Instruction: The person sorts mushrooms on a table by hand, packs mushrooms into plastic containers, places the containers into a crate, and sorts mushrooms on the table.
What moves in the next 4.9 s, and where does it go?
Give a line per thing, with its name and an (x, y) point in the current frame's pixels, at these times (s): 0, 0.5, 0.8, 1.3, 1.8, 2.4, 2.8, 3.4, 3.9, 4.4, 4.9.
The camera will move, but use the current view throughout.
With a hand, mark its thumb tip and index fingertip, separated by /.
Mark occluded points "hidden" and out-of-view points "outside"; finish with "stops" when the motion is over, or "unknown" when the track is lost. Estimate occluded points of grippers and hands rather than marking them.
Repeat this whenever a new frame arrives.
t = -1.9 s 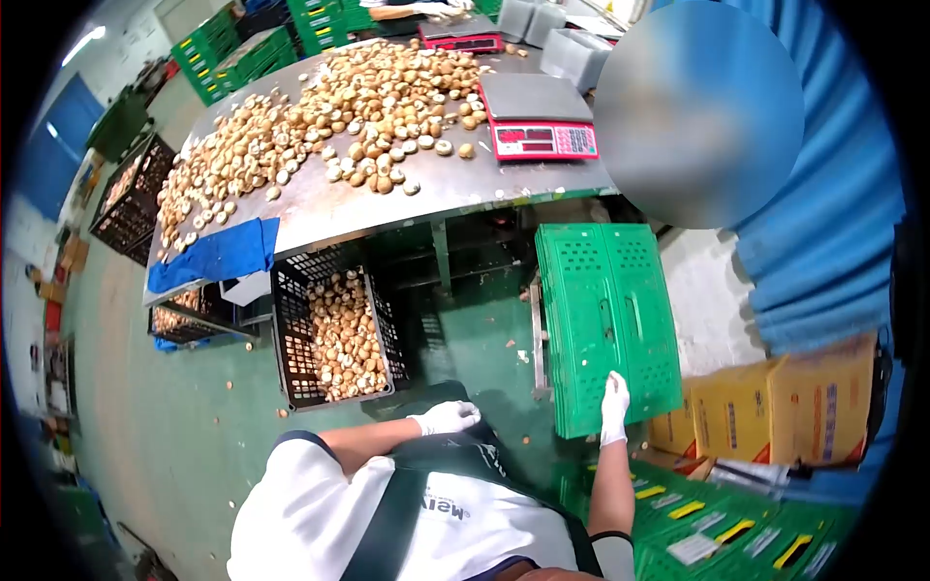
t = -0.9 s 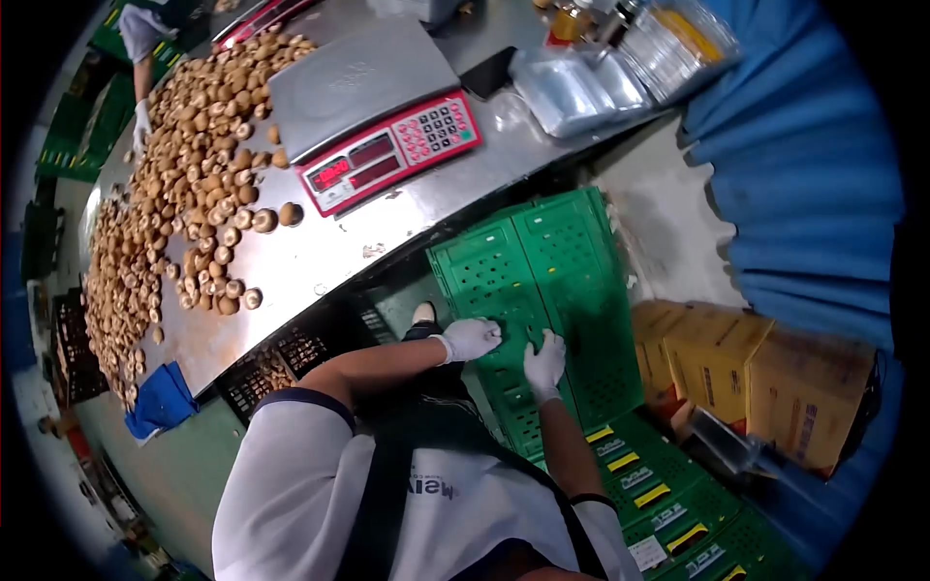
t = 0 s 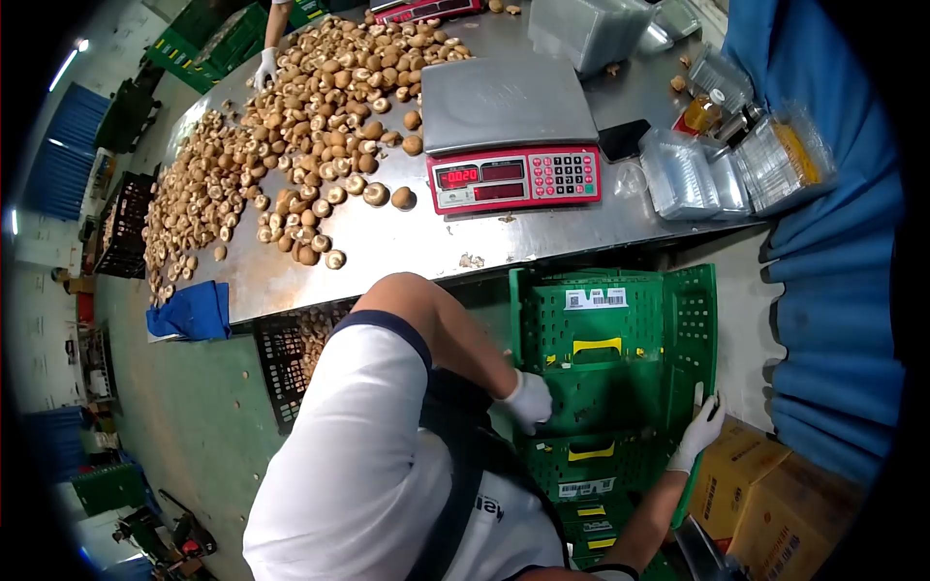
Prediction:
green folding plastic crate: (610, 385) (599, 383) (609, 408) (601, 386) (586, 236) stops
clear plastic clamshell container: hidden hidden hidden hidden hidden (616, 26) (615, 29) (586, 9) (488, 101) (476, 92) (476, 92)
handful of brown mushrooms: hidden hidden hidden hidden hidden hidden hidden hidden (291, 238) (263, 203) (258, 270)
left hand: (532, 433)/(529, 415) (571, 372)/(582, 361) (599, 311)/(607, 299) (437, 367)/(441, 350) (322, 280)/(326, 272) (310, 234)/(314, 227) (391, 196)/(389, 160) (400, 189)/(401, 175) (289, 224)/(305, 226) (251, 185)/(267, 181) (247, 259)/(264, 253)
right hand: (712, 397)/(719, 390) (563, 434)/(573, 430) (588, 488)/(592, 499) (643, 381)/(646, 360) (428, 131)/(422, 113) (594, 10)/(600, 16) (598, 13)/(606, 18) outside (416, 149)/(403, 132) (315, 144)/(311, 124) (304, 227)/(296, 209)

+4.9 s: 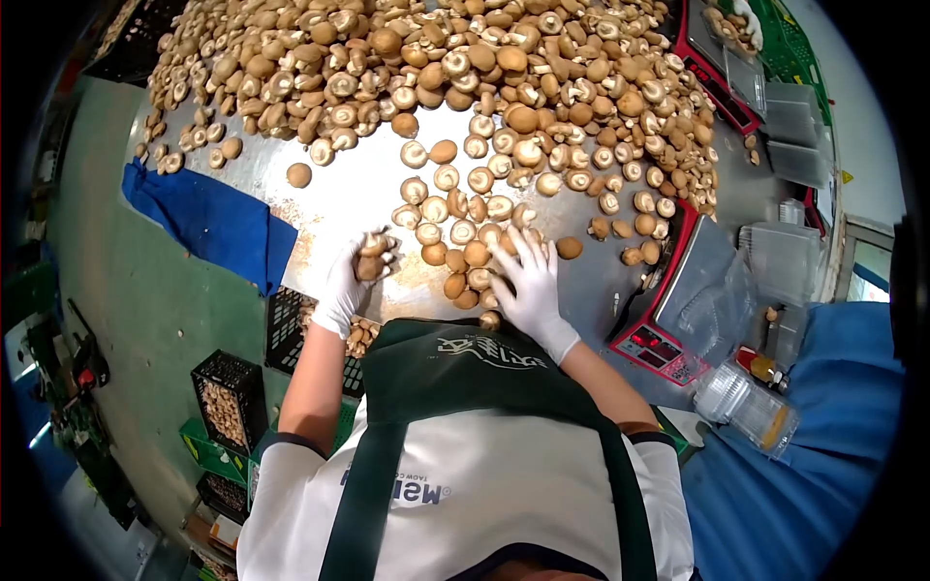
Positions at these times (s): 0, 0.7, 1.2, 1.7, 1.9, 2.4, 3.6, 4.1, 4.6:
handful of brown mushrooms: (371, 257) (428, 253) (437, 254) (450, 263) (435, 291) (449, 284) (445, 280) (467, 289) (462, 281)
left hand: (358, 232)/(384, 229) (424, 221)/(449, 222) (424, 220)/(445, 218) (433, 229)/(459, 228) (444, 242)/(463, 248) (445, 242)/(465, 254) (451, 240)/(472, 254) (485, 257)/(501, 272) (477, 242)/(496, 258)
right hand: (494, 279)/(493, 245) (499, 218)/(499, 191) (506, 139)/(494, 124) (513, 202)/(512, 166) (453, 263)/(440, 222) (521, 252)/(520, 219) (592, 191)/(590, 171) (577, 308)/(589, 288) (611, 229)/(634, 211)

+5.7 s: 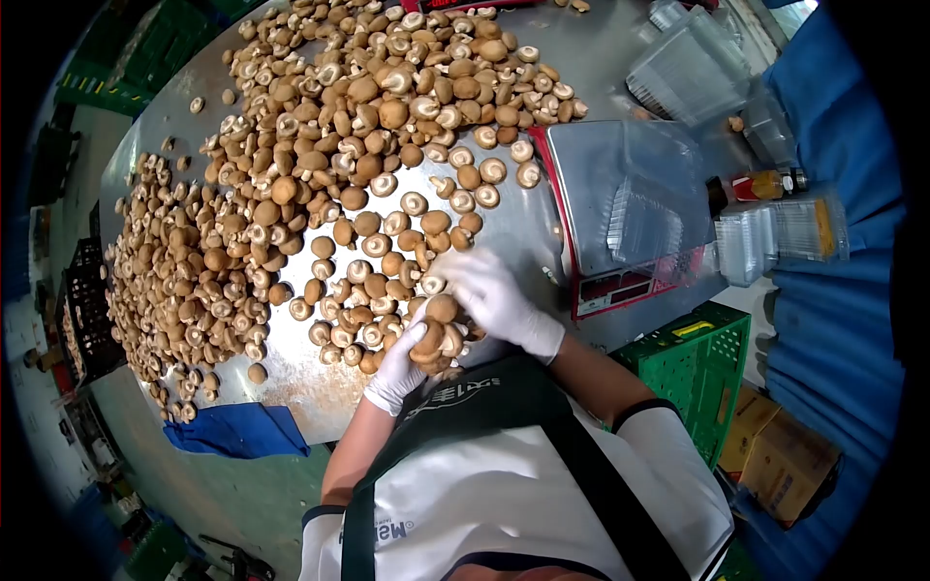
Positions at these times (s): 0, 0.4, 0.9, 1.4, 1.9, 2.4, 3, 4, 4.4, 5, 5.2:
handful of brown mushrooms: (437, 336) (433, 336) (421, 332) (455, 265) (653, 237) stops
brown mushroom with white stem: hidden (472, 173) (496, 199) (538, 235) (676, 239) hidden hidden hidden hidden hidden hidden
left hand: (416, 320)/(442, 310) (407, 326)/(436, 317) (388, 321)/(423, 315) (466, 276)/(447, 220) (653, 261)/(669, 213) (428, 402)/(421, 382) (440, 370)/(434, 355) (508, 397)/(501, 395) (503, 408)/(497, 405) (506, 393)/(501, 389) (508, 392)/(503, 387)
right hand: (459, 282)/(441, 271) (465, 184)/(469, 163) (515, 194)/(489, 197) (557, 247)/(544, 221) (695, 223)/(688, 196) (479, 238)/(471, 215) (482, 323)/(478, 316) unknown

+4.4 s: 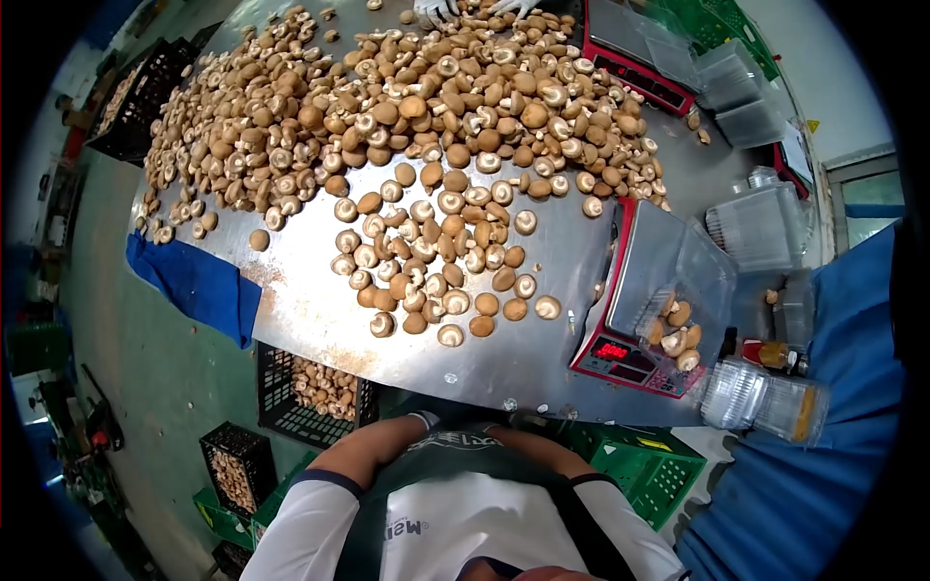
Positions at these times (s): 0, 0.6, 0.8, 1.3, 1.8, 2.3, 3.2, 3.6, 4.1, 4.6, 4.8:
mushroom with pale underside: (382, 324) (382, 324) (382, 324) (382, 324) (370, 348) (297, 391) hidden hidden hidden hidden hidden
large round brown mushroom: hidden hidden hidden hidden hidden hidden hidden hidden (482, 229) (449, 218) (473, 218)
left hand: (448, 425)/(443, 421) (461, 413)/(456, 408) (464, 412)/(459, 407) (437, 413)/(445, 405) (316, 339)/(355, 327) (272, 395)/(278, 377) (215, 354)/(202, 356) (408, 348)/(390, 289) (426, 337)/(416, 273) (383, 308)/(345, 266) (369, 305)/(336, 268)

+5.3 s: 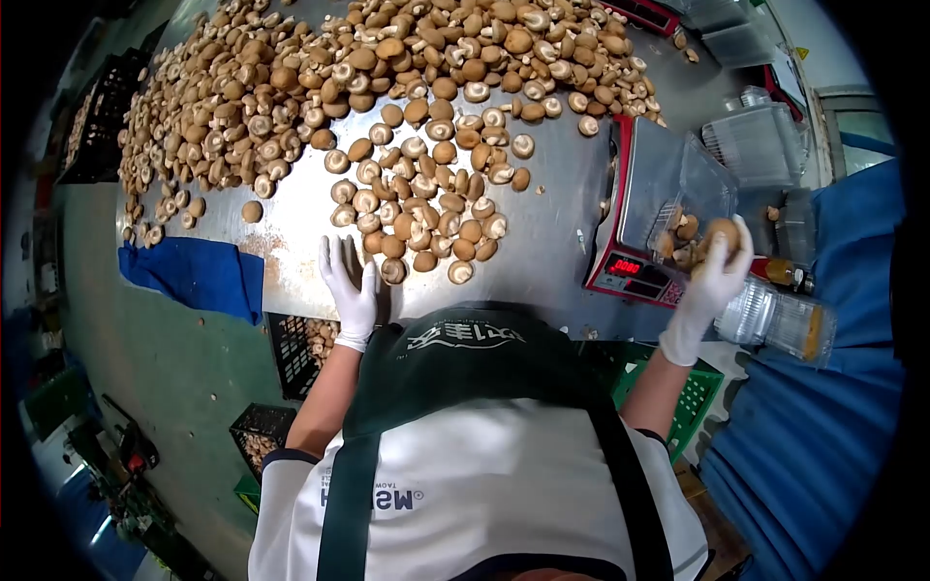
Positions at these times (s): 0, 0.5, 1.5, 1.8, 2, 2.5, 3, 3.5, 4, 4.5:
round brown mushroom: hidden hidden (708, 247) (699, 283) stops
black plastic crate of mushrooms: (305, 353) (305, 353) (305, 353) (305, 353) (305, 353) (305, 353) (305, 353) (305, 353) (305, 353) (328, 349)
left hand: (369, 265)/(337, 237) (398, 274)/(352, 243) (375, 258)/(344, 228) (360, 232)/(315, 207) (368, 200)/(334, 170) (403, 271)/(370, 227) (419, 320)/(352, 267) (423, 305)/(356, 261) (329, 340)/(299, 344) (387, 308)/(390, 312)
right hand: (720, 232)/(729, 215) (567, 232)/(576, 206) (708, 238)/(719, 222) (641, 202)/(655, 170) (516, 142)/(533, 109) (448, 233)/(442, 191) (494, 301)/(514, 238) (436, 280)/(450, 216) (457, 277)/(474, 223) (454, 288)/(459, 237)

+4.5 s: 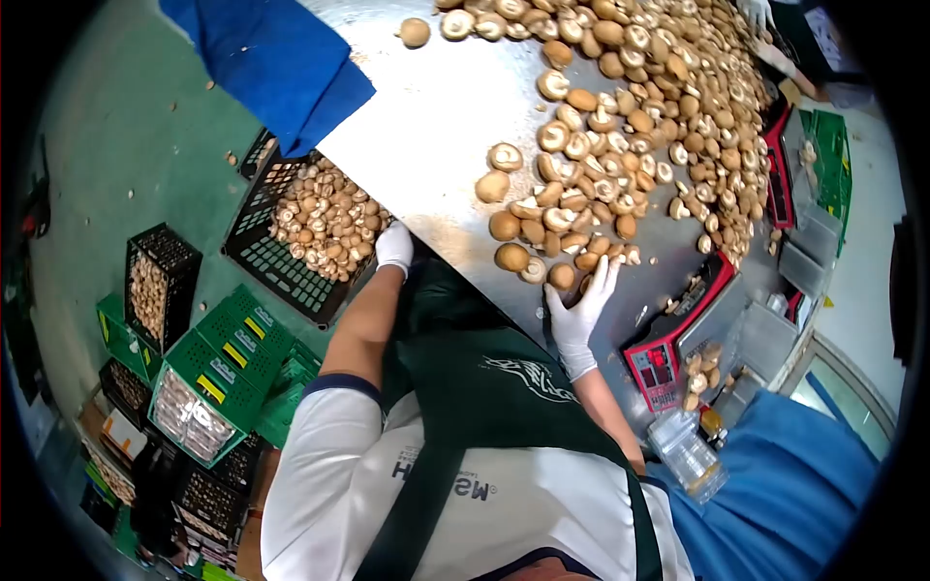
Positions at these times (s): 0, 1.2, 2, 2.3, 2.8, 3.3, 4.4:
black plastic crate of mushrooms: (312, 229) (302, 249) (321, 246) stops
scoop of small brown mushrooms: hidden hidden hidden hidden (542, 236) (542, 236) (535, 256)
left hand: (403, 230)/(401, 235) (411, 258)/(411, 253) (474, 256)/(471, 221) (544, 203)/(545, 147) (508, 245)/(486, 173) (526, 262)/(521, 192) (514, 295)/(504, 200)
right hand: (549, 286)/(605, 256) (546, 285)/(595, 260) (636, 207)/(664, 188) (643, 140)/(649, 120) (651, 211)/(661, 189) (657, 209)/(665, 191) (571, 307)/(624, 263)

